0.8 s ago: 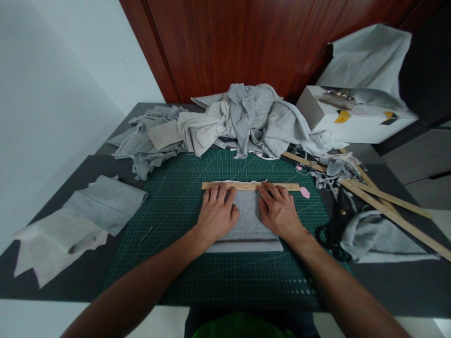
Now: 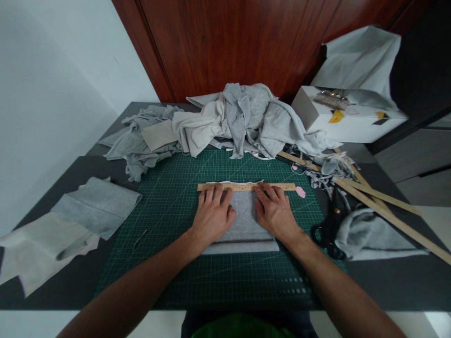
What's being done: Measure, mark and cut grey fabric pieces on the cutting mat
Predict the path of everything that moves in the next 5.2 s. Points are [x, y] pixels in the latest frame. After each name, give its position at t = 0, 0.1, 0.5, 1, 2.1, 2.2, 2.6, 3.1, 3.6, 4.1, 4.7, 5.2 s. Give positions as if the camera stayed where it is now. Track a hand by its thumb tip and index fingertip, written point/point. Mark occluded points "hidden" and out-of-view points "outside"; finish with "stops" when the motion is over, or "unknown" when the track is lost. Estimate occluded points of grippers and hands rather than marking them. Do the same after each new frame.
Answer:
pink tailor's chalk: [300, 192] [300, 192] [300, 192] [300, 192] [301, 191] [300, 190] [219, 181] [208, 183] [206, 183] [212, 183] [209, 183] [214, 183]
left hand: [231, 207]/[231, 190] [231, 207]/[231, 190] [231, 207]/[232, 190] [234, 207]/[235, 189] [237, 206]/[236, 190] [238, 207]/[236, 189] [240, 210]/[236, 193] stops
right hand: [258, 202]/[253, 188] [258, 201]/[253, 188] [258, 201]/[254, 187] [258, 201]/[253, 187] [301, 188]/[302, 192] [300, 185]/[303, 192] [219, 181]/[224, 181] [209, 181]/[210, 183] [208, 181]/[207, 184] [213, 182]/[209, 186] [212, 182]/[207, 184] [215, 182]/[212, 186]

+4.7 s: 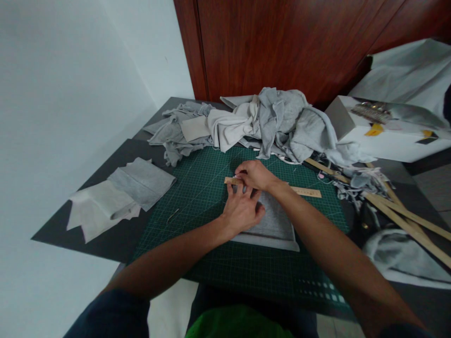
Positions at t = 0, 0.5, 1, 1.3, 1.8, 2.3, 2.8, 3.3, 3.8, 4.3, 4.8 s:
pink tailor's chalk: [236, 176] [240, 176] [242, 176] [252, 178] [257, 178] [261, 179] [257, 178] [266, 180] [278, 182] [284, 183] [285, 183]
left hand: [263, 205]/[261, 188] [263, 205]/[260, 191] [263, 204]/[260, 190] [263, 205]/[261, 187] [263, 204]/[261, 186] [262, 204]/[260, 187] [266, 204]/[263, 189] [268, 204]/[267, 188] [268, 202]/[268, 186] stops
right hand: [237, 175]/[233, 177] [241, 176]/[237, 179] [244, 176]/[240, 179] [252, 177]/[248, 181] [258, 177]/[254, 182] [262, 178]/[258, 182] [259, 178]/[255, 183] [267, 180]/[264, 184] [279, 180]/[275, 186] [284, 180]/[280, 186] [288, 181]/[283, 186]

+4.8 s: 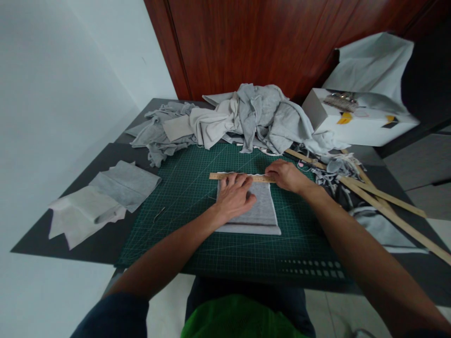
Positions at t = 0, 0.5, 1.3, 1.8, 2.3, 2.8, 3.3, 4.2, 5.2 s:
pink tailor's chalk: [267, 175] [251, 173] [223, 172] [221, 172] [244, 172] [253, 172] [246, 172] [273, 174] [301, 192]
right hand: [270, 172]/[266, 178] [252, 172]/[249, 177] [225, 171]/[223, 174] [224, 171]/[222, 174] [247, 172]/[243, 176] [254, 170]/[251, 174] [246, 172]/[244, 177] [275, 171]/[273, 176] [303, 183]/[299, 181]

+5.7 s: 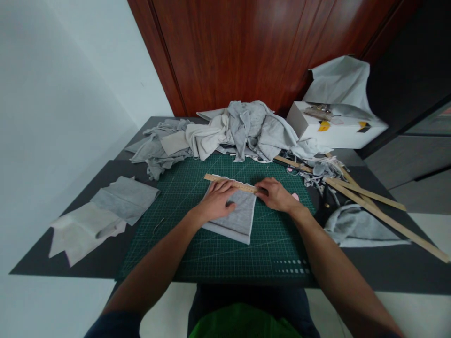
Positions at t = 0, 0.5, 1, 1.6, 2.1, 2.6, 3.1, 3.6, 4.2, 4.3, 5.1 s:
wooden ruler: [245, 187] [248, 182] [249, 181] [251, 183] [259, 188] stops
folded grey fabric piece: [229, 208] [230, 208] [229, 209] [229, 208] [224, 204] stops
black tailor's scissors: [324, 210] [324, 210] [324, 210] [324, 210] [324, 210] [353, 232] [379, 234] [318, 237] [277, 215] [276, 214] [318, 255]
left hand: [234, 205]/[241, 190] [233, 205]/[234, 189] [233, 205]/[234, 189] [237, 201]/[235, 188] [246, 202]/[249, 197] [306, 201]/[307, 210] [302, 185]/[303, 196] [275, 174]/[272, 183] [252, 174]/[252, 180] [251, 174]/[252, 180] [237, 197]/[233, 189]
right hand: [256, 193]/[254, 189] [259, 187]/[256, 187] [260, 187]/[256, 185] [263, 187]/[259, 184] [306, 194]/[303, 192] [319, 199]/[330, 196] [312, 190]/[310, 191] [274, 188]/[271, 184] [260, 214]/[261, 197] [259, 214]/[259, 191] [275, 211]/[270, 200]

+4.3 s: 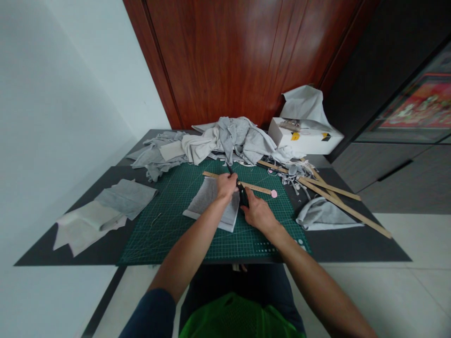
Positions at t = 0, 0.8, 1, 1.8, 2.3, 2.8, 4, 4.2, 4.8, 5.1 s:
black tailor's scissors: [240, 187] [252, 195] [252, 198] [262, 198] [258, 192] [257, 192] [261, 204] [260, 202] stops
left hand: [237, 175]/[237, 179] [226, 195]/[222, 189] [222, 196]/[222, 189] [235, 187]/[235, 190] [232, 188]/[236, 188] [232, 184]/[236, 185] [235, 184]/[237, 186] [236, 185]/[239, 188] stops
right hand: [243, 208]/[243, 189] [254, 202]/[252, 196] [256, 204]/[252, 200] [272, 212]/[268, 209] [270, 207]/[266, 205] [270, 208]/[266, 204] [272, 214]/[266, 211] stops

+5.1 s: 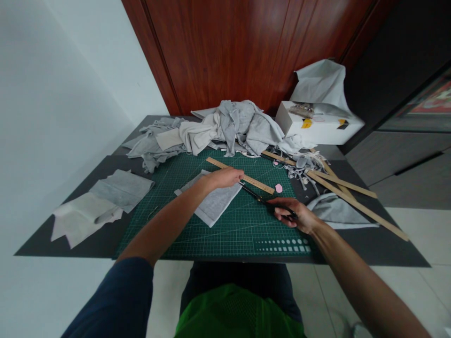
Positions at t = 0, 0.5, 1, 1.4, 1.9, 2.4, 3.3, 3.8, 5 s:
black tailor's scissors: [264, 201] [266, 199] [266, 198] [266, 199] [265, 199] [263, 197] [260, 195] [260, 196] [255, 198]
left hand: [239, 180]/[239, 183] [238, 180]/[237, 183] [233, 188]/[238, 185] [234, 188]/[239, 184] [234, 188]/[239, 184] [234, 189]/[240, 184] [235, 190]/[239, 183] [227, 183]/[231, 184] [229, 187]/[232, 181]
right hand: [273, 209]/[266, 204] [275, 208]/[268, 202] [277, 206]/[269, 202] [277, 206]/[270, 203] [273, 207]/[268, 203] [270, 206]/[265, 201] [267, 206]/[261, 199] [267, 205]/[261, 200] [260, 208]/[257, 201]

